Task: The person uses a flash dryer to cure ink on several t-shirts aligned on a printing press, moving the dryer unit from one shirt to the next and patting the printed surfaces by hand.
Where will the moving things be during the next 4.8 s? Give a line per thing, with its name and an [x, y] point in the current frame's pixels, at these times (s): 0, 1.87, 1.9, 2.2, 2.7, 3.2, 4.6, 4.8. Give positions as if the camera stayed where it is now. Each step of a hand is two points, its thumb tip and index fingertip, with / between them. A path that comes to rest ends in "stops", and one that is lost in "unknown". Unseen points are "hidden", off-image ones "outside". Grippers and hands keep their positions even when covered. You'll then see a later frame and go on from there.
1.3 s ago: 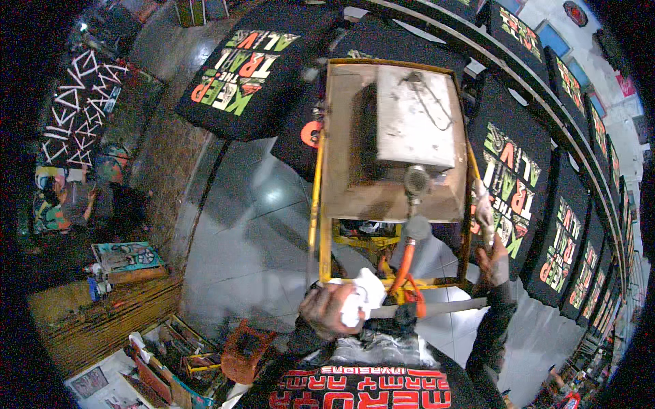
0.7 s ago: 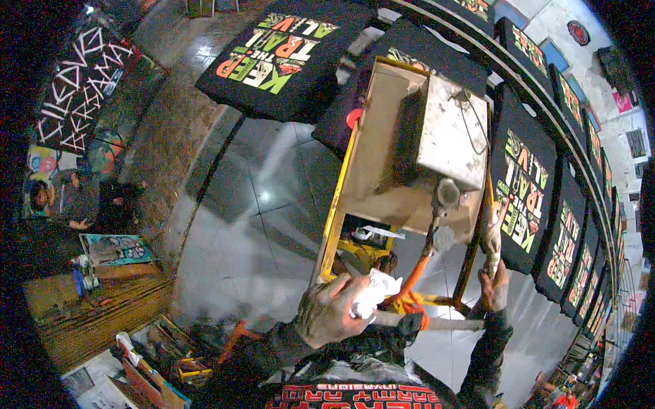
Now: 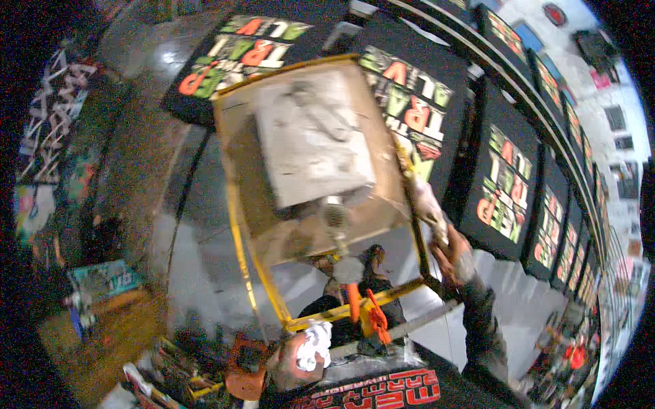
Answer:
yellow-framed metal flash dryer: [319, 184] [212, 139] [212, 138] [204, 145] [198, 147] stops
white cloth rag: [314, 346] [152, 274] [151, 274] [148, 274] [144, 277] [144, 278] [148, 279] [150, 280]
left hand: [313, 350]/[305, 334] [151, 266]/[153, 262] [150, 266]/[152, 262] [145, 270]/[147, 266] [146, 273]/[146, 270] stops
right hand: [430, 244]/[440, 227] [419, 149]/[442, 132] [423, 152]/[452, 135] [408, 157]/[452, 137] [430, 164]/[458, 147] [398, 193]/[412, 164] [434, 192]/[438, 163] [431, 175]/[448, 148]

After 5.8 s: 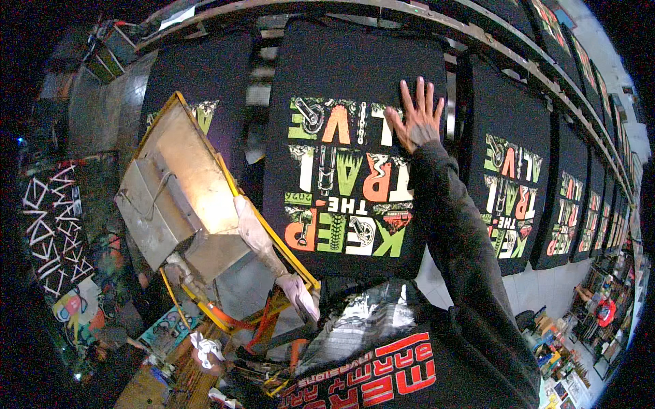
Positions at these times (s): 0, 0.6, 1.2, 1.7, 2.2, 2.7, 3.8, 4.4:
yellow-framed metal flash dryer: [196, 223] [198, 225] [199, 221] [207, 213] [187, 243] [189, 260] [153, 287] [125, 270]
white cloth rag: [207, 350] [207, 351] [207, 351] [218, 346] [221, 345] [229, 357] [218, 366] [175, 345]
left hand: [204, 345]/[202, 340] [205, 347]/[203, 341] [207, 345]/[205, 339] [215, 343]/[213, 334] [210, 345]/[218, 332] [235, 361]/[224, 354] [222, 369]/[213, 362] [175, 346]/[169, 341]
right hand: [389, 111]/[405, 82] [354, 252]/[352, 220] [421, 163]/[439, 138] [417, 162]/[429, 141] [289, 254]/[296, 217] [318, 260]/[312, 227] [206, 272]/[204, 253] [170, 250]/[170, 230]

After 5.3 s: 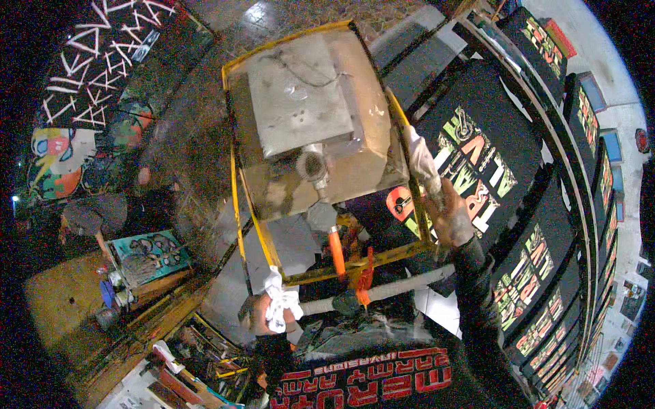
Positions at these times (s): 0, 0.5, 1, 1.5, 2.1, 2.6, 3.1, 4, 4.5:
yellow-framed metal flash dryer: [309, 146] [307, 140] [324, 149] [336, 91] [312, 59] [305, 62] [299, 63] [285, 59] [312, 18]
white cloth rag: [280, 303] [269, 280] [270, 279] [229, 194] [188, 151] [204, 131] [173, 138] [168, 132] [191, 62]
left hand: [271, 293]/[271, 285] [275, 288]/[262, 275] [272, 283]/[266, 276] [229, 200]/[224, 196] [187, 157]/[187, 149] [206, 136]/[203, 125] [175, 136]/[180, 143] [172, 124]/[173, 123] [195, 60]/[196, 58]
right hand: [423, 200]/[431, 181] [413, 193]/[426, 182] [414, 204]/[427, 194] [391, 157]/[407, 154] [368, 144]/[384, 137] [365, 154]/[376, 146] [324, 155]/[340, 151] [303, 139]/[324, 134] [323, 71]/[343, 72]

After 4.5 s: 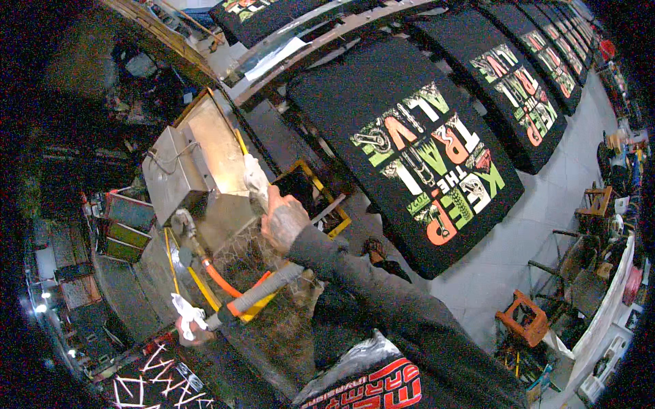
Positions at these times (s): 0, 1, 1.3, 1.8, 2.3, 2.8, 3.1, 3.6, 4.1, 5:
yellow-framed metal flash dryer: [203, 194] [169, 136] [170, 118] [158, 106] [158, 90] [178, 75] [171, 64] [190, 56] [195, 54] [203, 55]
white cloth rag: [188, 315] [153, 207] [151, 181] [146, 176] [138, 161] [147, 154] [128, 127] [143, 109] [141, 98] [189, 52]
left hand: [189, 312]/[187, 308] [156, 209]/[149, 206] [152, 182]/[148, 178] [146, 181]/[143, 177] [138, 162]/[136, 161] [145, 162]/[145, 154] [129, 130]/[128, 123] [139, 117]/[142, 109] [136, 109]/[141, 99] [187, 54]/[190, 48]
right hand: [264, 218]/[274, 198] [252, 113]/[251, 100] [252, 94]/[253, 84] [226, 97]/[227, 85] [221, 95]/[228, 85] [225, 100]/[229, 91] [210, 107]/[216, 97] [206, 113]/[218, 104] [201, 118]/[214, 111] [201, 119]/[210, 114]

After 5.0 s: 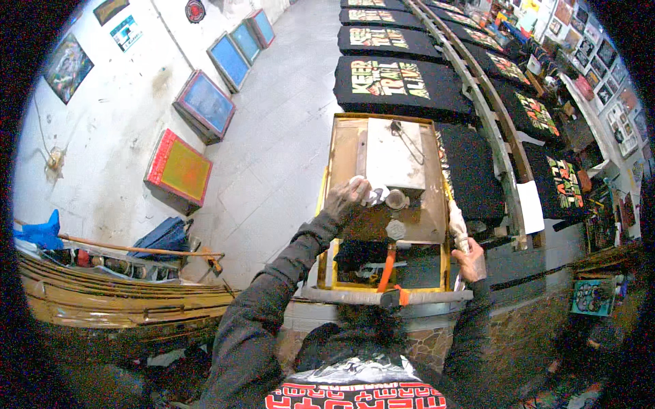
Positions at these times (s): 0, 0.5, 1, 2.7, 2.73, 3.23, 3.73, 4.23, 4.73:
yellow-framed metal flash dryer: [389, 189] [391, 182] [387, 188] [391, 194] [389, 194] [388, 190] [385, 202] [376, 191] [383, 191]
white cloth rag: [368, 192] [372, 183] [316, 241] [341, 301] [340, 302] [318, 280] [305, 303] [302, 297] [308, 288]
left hand: [367, 195]/[366, 186] [367, 192]/[369, 178] [313, 246]/[307, 241] [352, 310]/[342, 299] [352, 311]/[342, 298] [324, 301]/[318, 275] [310, 313]/[307, 297] [302, 297]/[305, 292] [316, 299]/[310, 291]
right hand: [454, 253]/[458, 243] [458, 248]/[461, 237] [455, 252]/[459, 242] [456, 264]/[462, 255] [456, 264]/[462, 255] [446, 271]/[452, 263] [435, 288]/[448, 278] [432, 267]/[444, 260] [431, 274]/[440, 267]

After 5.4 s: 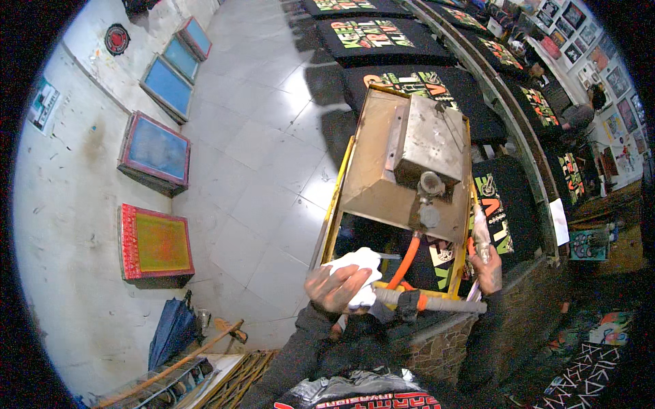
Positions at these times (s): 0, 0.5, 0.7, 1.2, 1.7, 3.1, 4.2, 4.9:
yellow-framed metal flash dryer: [414, 174] [417, 166] [409, 164] [411, 166] [414, 164] [416, 158] stops
white cloth rag: [358, 274] [365, 252] [354, 256] [349, 261] [353, 260] [350, 249] [350, 250] [344, 251]
left hand: [373, 290]/[369, 270] [375, 264]/[369, 245] [361, 268]/[355, 252] [361, 273]/[353, 256] [361, 272]/[356, 255] [359, 256]/[353, 245] [359, 259]/[349, 243] [351, 270]/[347, 246]
right hand: [473, 257]/[479, 247] [471, 237]/[475, 226] [459, 238]/[464, 227] [458, 244]/[466, 233] [460, 240]/[466, 232] [456, 234]/[462, 224] stops

